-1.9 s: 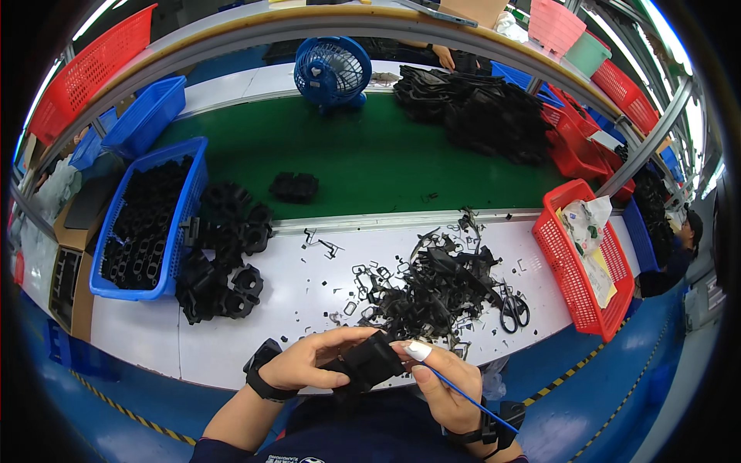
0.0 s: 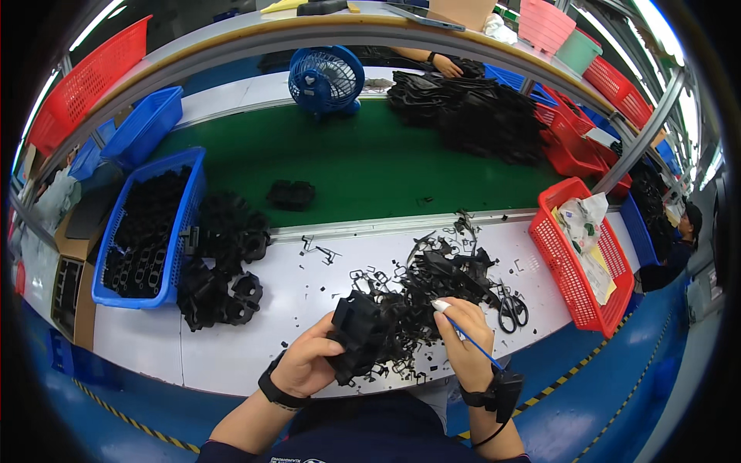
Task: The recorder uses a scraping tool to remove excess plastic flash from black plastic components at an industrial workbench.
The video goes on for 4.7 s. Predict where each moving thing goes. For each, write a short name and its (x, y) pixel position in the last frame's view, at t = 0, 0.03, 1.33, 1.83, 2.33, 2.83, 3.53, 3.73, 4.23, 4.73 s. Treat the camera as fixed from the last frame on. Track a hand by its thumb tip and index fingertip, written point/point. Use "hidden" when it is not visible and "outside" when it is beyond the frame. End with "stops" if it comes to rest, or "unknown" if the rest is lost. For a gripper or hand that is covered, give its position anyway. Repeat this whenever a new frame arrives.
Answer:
black plastic component: (358, 336) (353, 334) (364, 335) (362, 330) (351, 342) (356, 352) (332, 320) (332, 318) (372, 346) (369, 348)
blue scraping tool: (472, 341) (470, 342) (449, 380) (416, 417) (471, 358) (460, 366) (473, 318) (465, 334) (469, 337) (472, 343)
left hand: (336, 347)/(366, 309) (332, 343)/(364, 308) (341, 340)/(372, 323) (342, 334)/(362, 329) (326, 342)/(364, 331) (332, 358)/(359, 334) (309, 316)/(358, 319) (306, 314)/(359, 315) (347, 360)/(369, 343) (349, 358)/(339, 313)
right hand: (440, 317)/(443, 307) (436, 319)/(439, 307) (389, 383)/(384, 370) (394, 364)/(389, 347) (414, 356)/(414, 339) (400, 367)/(398, 353) (445, 301)/(449, 295) (432, 313)/(432, 308) (424, 341)/(409, 328) (414, 350)/(404, 334)

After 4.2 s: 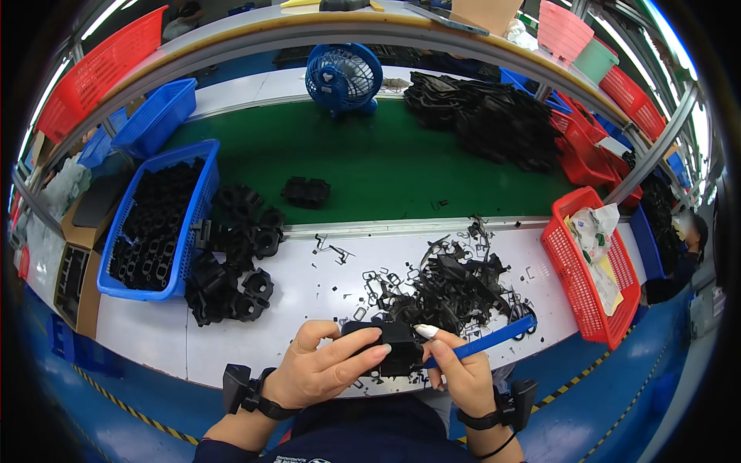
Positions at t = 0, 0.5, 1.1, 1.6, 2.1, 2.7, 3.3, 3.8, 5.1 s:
black plastic component: (383, 348) (381, 350) (357, 339) (366, 356) (368, 358) (375, 338) (360, 349) (370, 358) (367, 348)
blue scraping tool: (480, 343) (483, 349) (484, 375) (441, 421) (445, 418) (432, 405) (475, 368) (467, 373) (482, 351)
left hand: (357, 362)/(382, 346) (359, 360)/(353, 315) (330, 331)/(353, 296) (338, 348)/(370, 331) (348, 362)/(368, 330) (346, 323)/(382, 325) (332, 353)/(356, 318) (353, 366)/(361, 326) (342, 335)/(368, 320)
right hand: (435, 346)/(421, 331) (426, 354)/(416, 337) (441, 364)/(432, 355) (400, 388)/(405, 378) (399, 387)/(402, 376) (413, 351)/(409, 337) (428, 361)/(425, 344) (407, 367)/(410, 354) (443, 346)/(435, 333)

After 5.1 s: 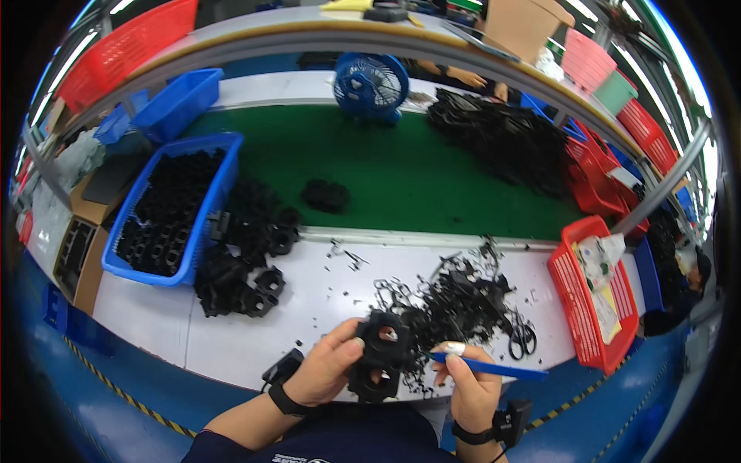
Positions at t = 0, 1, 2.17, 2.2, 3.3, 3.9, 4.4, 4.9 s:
black plastic component: (380, 355) (185, 165) (220, 144) (221, 144) (205, 144) (231, 152) (228, 152) (235, 151)
left hand: (359, 340)/(383, 329) (181, 145)/(187, 151) (214, 138)/(218, 145) (216, 138)/(220, 146) (203, 137)/(201, 141) (223, 155)/(221, 154) (216, 153)/(214, 153) (227, 149)/(228, 155)
right hand: (452, 360)/(446, 347) (450, 343)/(441, 333) (473, 340)/(467, 332) (472, 339)/(466, 331) (466, 345)/(458, 335) (465, 350)/(457, 339) stops

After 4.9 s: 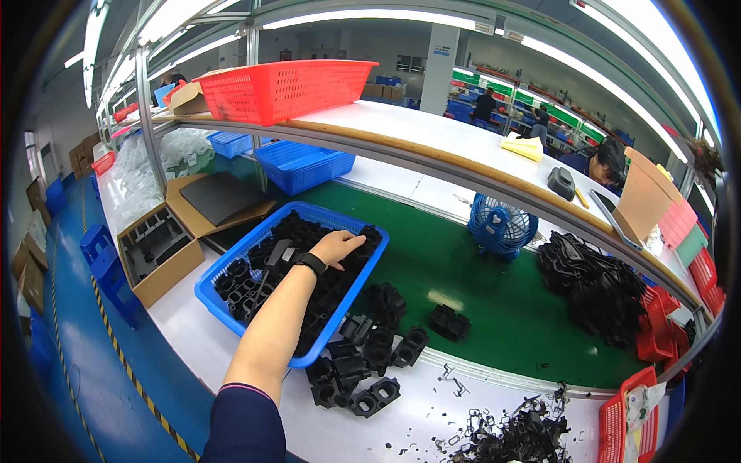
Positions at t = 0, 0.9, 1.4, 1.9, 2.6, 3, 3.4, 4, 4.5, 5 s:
black plastic component: (449, 323) (449, 323) (449, 323) (449, 323) (449, 323) (449, 323) (443, 320) (498, 459) outside outside
left hand: (361, 238)/(355, 241) (364, 236)/(350, 249) (365, 241)/(351, 250) (357, 238)/(345, 247) (377, 230)/(374, 228) (436, 372)/(429, 358) (435, 321)/(446, 305) outside/(495, 440) outside/(497, 453) outside/(492, 459)
right hand: outside/(513, 461) outside/(510, 462) outside outside/(512, 462) outside/(510, 459) outside outside outside stops

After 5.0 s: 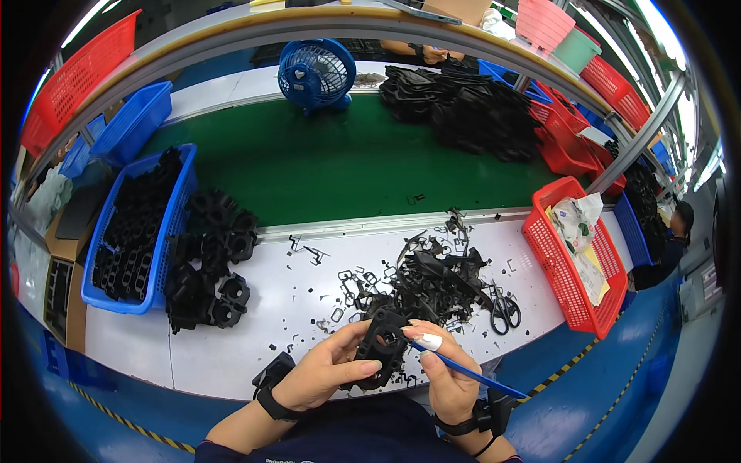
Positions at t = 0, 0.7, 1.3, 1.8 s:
right hand: (420, 357)/(416, 339) (438, 347)/(429, 325) (416, 371)/(410, 350) (430, 359)/(423, 340)

